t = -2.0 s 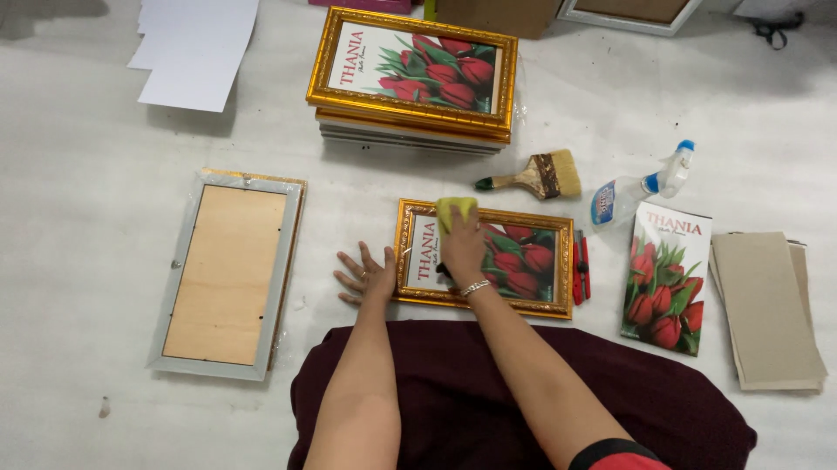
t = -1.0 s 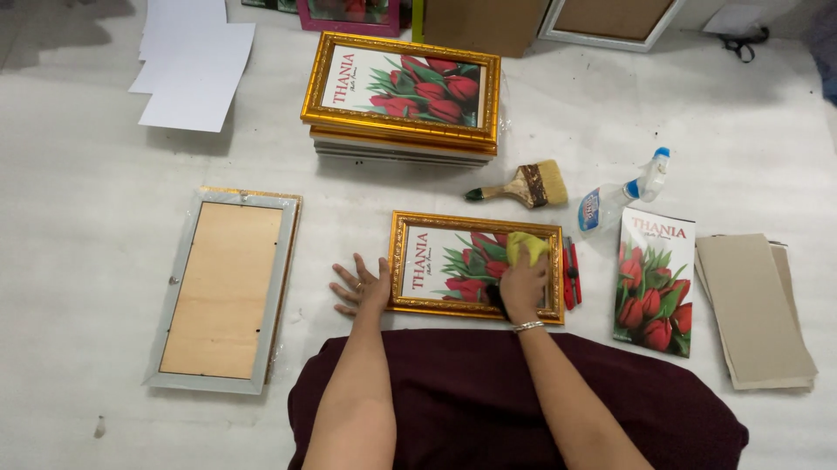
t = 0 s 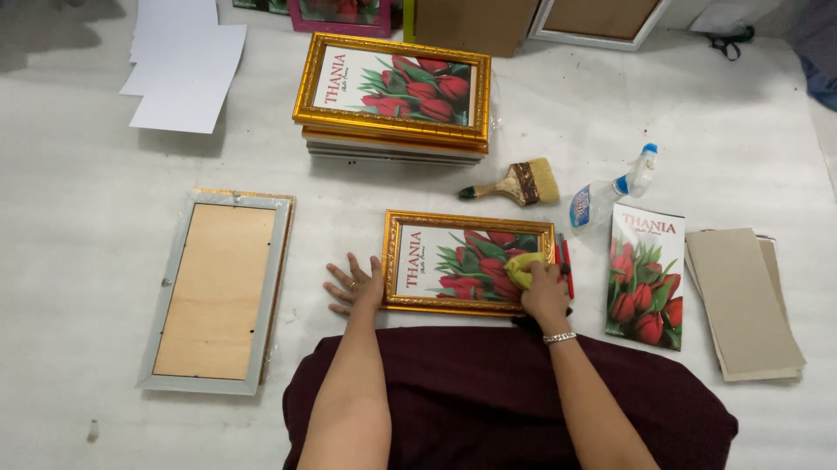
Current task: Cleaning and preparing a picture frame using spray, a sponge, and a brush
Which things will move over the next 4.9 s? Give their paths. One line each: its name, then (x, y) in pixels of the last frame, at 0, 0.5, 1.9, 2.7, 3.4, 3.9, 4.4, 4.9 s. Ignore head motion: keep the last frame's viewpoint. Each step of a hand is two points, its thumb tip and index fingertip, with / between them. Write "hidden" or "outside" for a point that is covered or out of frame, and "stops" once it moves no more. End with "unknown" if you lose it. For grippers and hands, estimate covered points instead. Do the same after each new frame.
yellow sponge: (523, 269) (391, 271) (411, 296) (458, 275) (474, 252) (457, 252) (436, 245) (521, 249)
right hand: (530, 292)/(526, 271) (386, 293)/(381, 278) (426, 305)/(412, 305) (468, 296)/(454, 278) (475, 274)/(469, 252) (446, 279)/(455, 252) (443, 269)/(431, 244) (499, 267)/(519, 244)

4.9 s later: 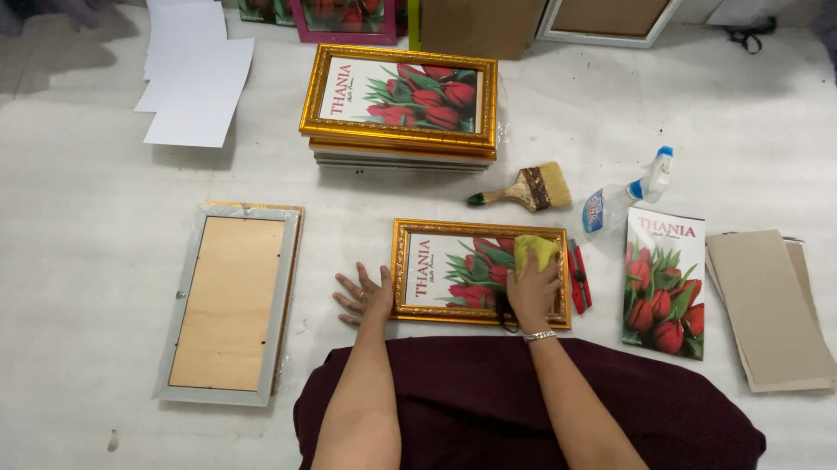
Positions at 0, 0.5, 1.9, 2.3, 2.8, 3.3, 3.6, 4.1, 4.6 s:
yellow sponge: (534, 253) (403, 249) (411, 230) (531, 240) (503, 239) (402, 247) (499, 249) (503, 251) (414, 269)
right hand: (511, 272)/(531, 248) (406, 274)/(398, 242) (419, 256)/(409, 232) (538, 270)/(531, 237) (486, 265)/(501, 235) (414, 272)/(396, 247) (508, 278)/(500, 248) (484, 280)/(500, 247) (422, 297)/(410, 272)

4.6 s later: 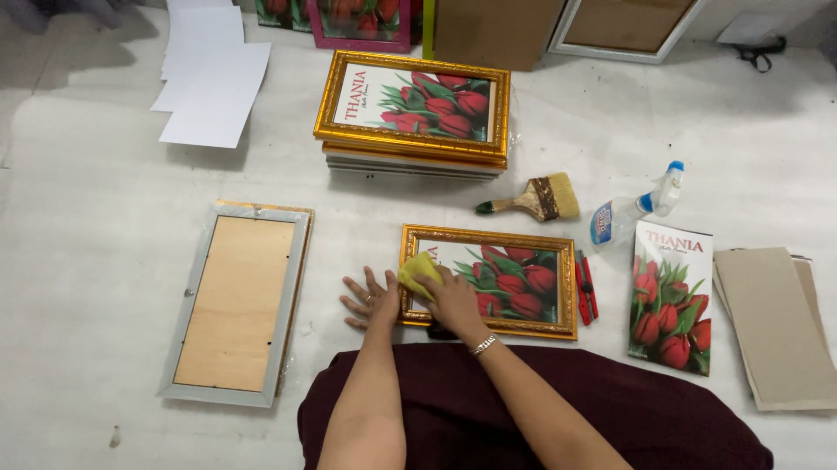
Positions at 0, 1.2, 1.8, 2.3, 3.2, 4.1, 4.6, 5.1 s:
yellow sponge: (418, 274) (422, 292) (494, 295) (412, 300) (450, 304) (554, 295) (423, 281) (484, 261)
right hand: (427, 302)/(415, 277) (444, 313)/(425, 296) (509, 312)/(496, 295) (432, 322)/(411, 305) (457, 312)/(450, 306) (569, 318)/(553, 296) (432, 310)/(419, 281) (490, 288)/(481, 257)

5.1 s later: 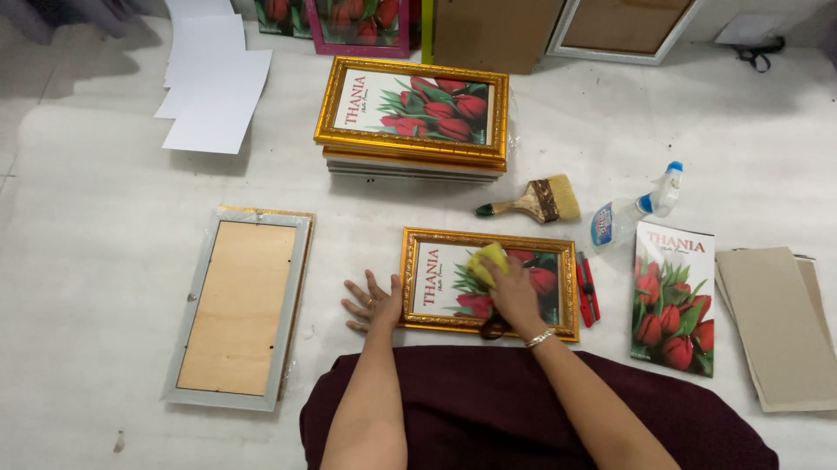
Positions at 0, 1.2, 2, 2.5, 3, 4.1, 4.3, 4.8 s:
yellow sponge: (488, 264) (491, 240) (434, 242) (517, 259) (471, 265) (467, 286) (431, 294) (537, 319)
left hand: (393, 274)/(365, 274) (394, 275)/(367, 274) (395, 273)/(368, 274) (395, 274)/(368, 274) (395, 272)/(368, 274) (393, 276)/(372, 273) (425, 294)/(406, 292) (432, 319)/(419, 311)
right hand: (493, 291)/(485, 259) (497, 262)/(490, 234) (431, 269)/(431, 233) (524, 289)/(517, 258) (464, 294)/(470, 263) (471, 314)/(467, 287) (445, 323)/(434, 298) (559, 331)/(540, 314)

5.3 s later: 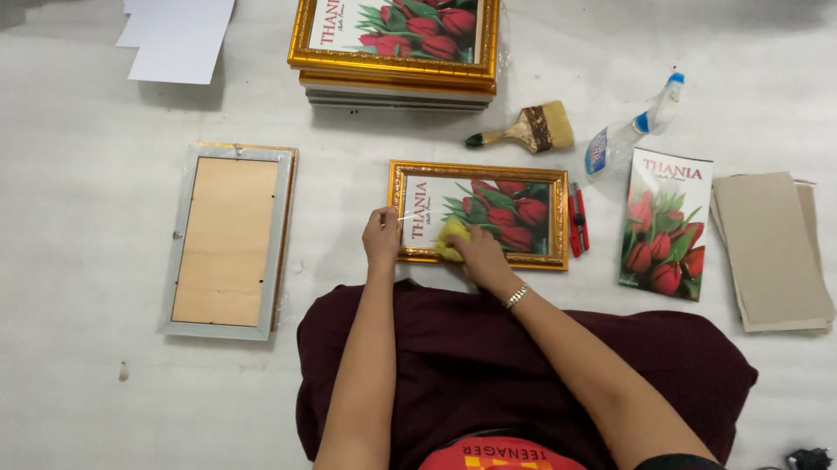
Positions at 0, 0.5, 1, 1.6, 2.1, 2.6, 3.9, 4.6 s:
yellow sponge: (452, 239) (482, 241) (437, 234) (545, 206) (400, 204) (543, 190) (530, 172) (468, 185)
left hand: (394, 212)/(395, 211) (380, 205)/(383, 201) (378, 204)/(382, 200) (381, 203)/(381, 201) (389, 192)/(390, 194) (382, 190)/(381, 192) (381, 188)/(380, 191) (366, 186)/(377, 191)
right hand: (464, 260)/(451, 242) (500, 263)/(484, 245) (448, 257)/(434, 235) (545, 229)/(546, 204) (403, 231)/(395, 206) (544, 214)/(541, 193) (519, 194)/(528, 169) (477, 208)/(463, 185)

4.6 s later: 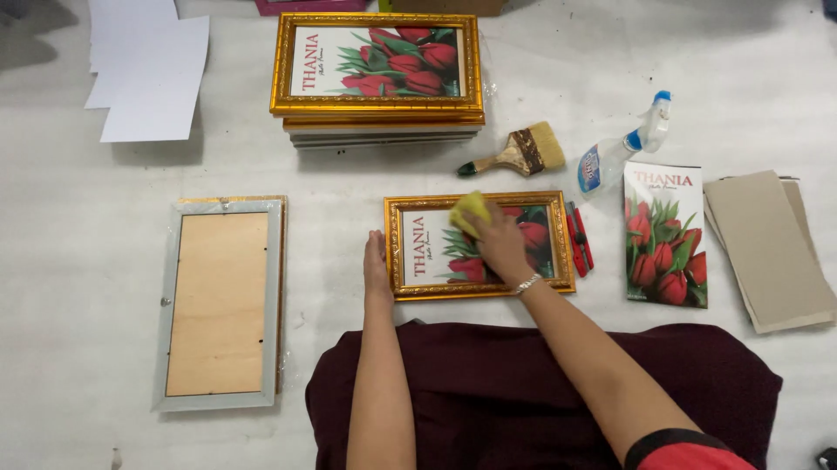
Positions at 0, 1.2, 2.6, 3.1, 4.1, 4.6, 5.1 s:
yellow sponge: (469, 214) (545, 230) (497, 271) (404, 278) (399, 261) (553, 220) (395, 236)
right hand: (481, 235)/(465, 214) (552, 252)/(551, 231) (510, 290)/(499, 274) (421, 299)/(404, 285) (407, 279)/(397, 268) (550, 232)/(549, 213) (395, 254)/(385, 237)

